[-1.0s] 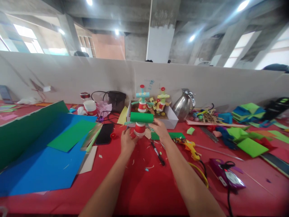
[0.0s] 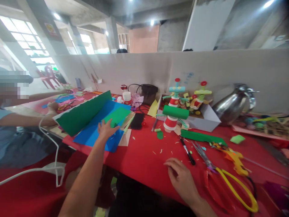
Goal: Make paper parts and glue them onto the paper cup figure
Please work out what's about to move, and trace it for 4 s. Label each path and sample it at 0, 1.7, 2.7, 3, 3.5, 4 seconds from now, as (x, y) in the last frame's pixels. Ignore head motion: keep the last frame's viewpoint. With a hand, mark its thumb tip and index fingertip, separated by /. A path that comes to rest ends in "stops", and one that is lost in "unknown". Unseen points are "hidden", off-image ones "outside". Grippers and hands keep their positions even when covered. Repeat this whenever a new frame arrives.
stack of blue and green paper sheets: (103, 125) hidden (101, 117) (98, 118) stops
light green paper sheet: (128, 122) (128, 122) (113, 131) (112, 131) (110, 128) (113, 128)
right hand: (170, 167)/(163, 165) (106, 123)/(106, 124) (115, 130)/(114, 127) (117, 130)/(116, 129) (114, 129)/(114, 130) (118, 131)/(117, 131)

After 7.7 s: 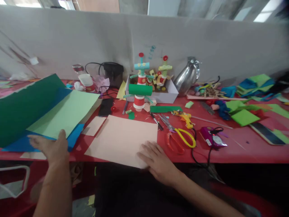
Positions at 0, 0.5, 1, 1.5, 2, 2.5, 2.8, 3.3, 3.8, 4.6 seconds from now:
peach paper sheet: (123, 141) (125, 142) (121, 142) (122, 141) (122, 141) (125, 143) (132, 139) (139, 142) (139, 139) (139, 137)
red and yellow handled scissors: (176, 134) (172, 131) (174, 128) (174, 128) (174, 126) (181, 126) stops
yellow hot glue gun: (186, 120) (186, 120) (186, 120) (187, 111) (190, 116) stops
black marker pen: (157, 122) (157, 122) (157, 122) (157, 122) (157, 122) (161, 117) stops
left hand: (68, 130)/(35, 124) (123, 161)/(135, 152) (125, 162)/(136, 153) (125, 162)/(136, 153) (124, 162)/(136, 154) (124, 163)/(136, 154) (134, 161)/(143, 153) (103, 163)/(110, 160) (109, 148)/(110, 148) (114, 135)/(110, 128)
right hand: (146, 169)/(137, 155) (176, 138)/(176, 129) (185, 126)/(184, 123) (188, 115)/(191, 114) (175, 132)/(175, 125) (162, 126)/(160, 123) (155, 160)/(148, 142) (169, 155)/(160, 154) (168, 142)/(169, 147) (165, 134)/(162, 131)

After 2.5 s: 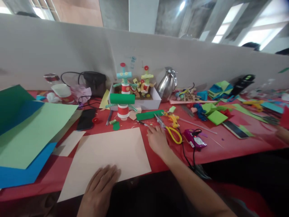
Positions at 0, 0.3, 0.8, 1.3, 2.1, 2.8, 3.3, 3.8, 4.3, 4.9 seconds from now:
peach paper sheet: (107, 160) (116, 154) (124, 156) (125, 153) (124, 150) (125, 151) (124, 151) (126, 150) (124, 152) (120, 150)
left hand: (107, 185)/(120, 172) (118, 180)/(129, 169) (80, 191)/(89, 185) (88, 170)/(90, 169) (96, 152)/(90, 144) (95, 156)/(97, 151) (109, 152)/(114, 145) (127, 156)/(129, 144) (97, 167)/(100, 150) (94, 173)/(94, 157)
right hand: (148, 134)/(146, 131) (142, 175)/(134, 155) (156, 166)/(148, 167) (154, 152)/(156, 156) (151, 143)/(149, 140) (151, 146)/(149, 141) (143, 152)/(129, 151) (130, 166)/(128, 151) (145, 166)/(144, 147) (144, 168)/(142, 149)

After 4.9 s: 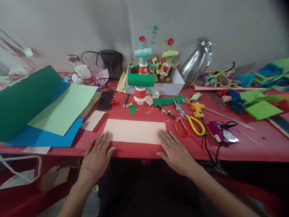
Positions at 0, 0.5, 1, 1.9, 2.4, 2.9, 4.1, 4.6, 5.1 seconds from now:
peach paper sheet: (135, 131) (138, 133) (131, 138) (116, 145) (109, 140) (103, 114) (99, 113) (98, 115) (100, 116)
red and yellow handled scissors: (186, 121) (186, 121) (186, 121) (183, 118) (191, 117) (162, 161) (165, 154) (160, 163) (158, 162)
left hand: (113, 147)/(112, 134) (125, 130)/(124, 120) (123, 135)/(122, 131) (114, 148)/(113, 141) (108, 144)/(98, 133) (102, 117)/(92, 111) (102, 122)/(91, 114) (97, 118)/(87, 114) (101, 118)/(90, 115)
right hand: (158, 151)/(157, 133) (157, 151)/(153, 138) (160, 147)/(157, 133) (185, 126)/(184, 119) (188, 124)/(196, 113) (192, 167)/(162, 181) (187, 145)/(155, 151) (185, 152)/(154, 167) (181, 150)/(152, 165)

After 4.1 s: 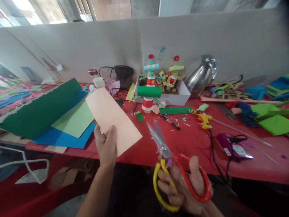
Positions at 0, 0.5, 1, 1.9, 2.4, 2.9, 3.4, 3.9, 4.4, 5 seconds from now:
peach paper sheet: (113, 119) (112, 120) (113, 121) (113, 120) (115, 123) (114, 123) (125, 133) (126, 136) (126, 135) (128, 136)
red and yellow handled scissors: (171, 162) (167, 169) (165, 168) (165, 168) (161, 171) (158, 169) (159, 162) (156, 159) (158, 159) (160, 159)
left hand: (116, 127)/(106, 120) (111, 123)/(103, 119) (114, 124)/(105, 120) (113, 123)/(106, 121) (112, 121)/(105, 120) (112, 121)/(105, 120) (121, 135)/(115, 122) (124, 132)/(117, 124) (125, 134)/(117, 123) (128, 139)/(118, 125)
right hand: (194, 155)/(161, 158) (191, 161)/(160, 173) (187, 159)/(158, 171) (191, 160)/(156, 167) (188, 163)/(152, 173) (184, 161)/(150, 172) (181, 150)/(150, 160) (174, 149)/(147, 159) (178, 148)/(151, 161) (181, 147)/(155, 163)

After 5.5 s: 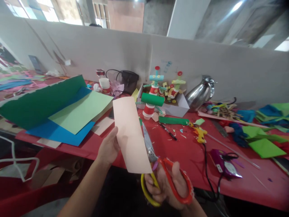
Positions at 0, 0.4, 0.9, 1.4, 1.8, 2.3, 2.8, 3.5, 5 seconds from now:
peach paper sheet: (131, 136) (131, 141) (132, 143) (136, 151) (137, 158) (135, 153) (137, 159) (138, 159) (139, 162)
red and yellow handled scissors: (157, 164) (157, 162) (158, 165) (159, 161) (159, 160) (158, 156) (160, 154) (166, 150) (192, 148)
left hand: (120, 127)/(124, 126) (127, 130)/(124, 121) (128, 133)/(123, 121) (131, 135)/(126, 124) (133, 142)/(127, 128) (127, 131)/(129, 132) (131, 135)/(133, 134) (133, 141)/(135, 140) (136, 147)/(134, 154)
right hand: (179, 160)/(152, 184) (178, 158)/(149, 167) (178, 160)/(150, 170) (175, 156)/(148, 162) (177, 157)/(145, 158) (174, 153)/(145, 158) (176, 151)/(148, 155) (188, 147)/(155, 147) (152, 136)/(153, 130)

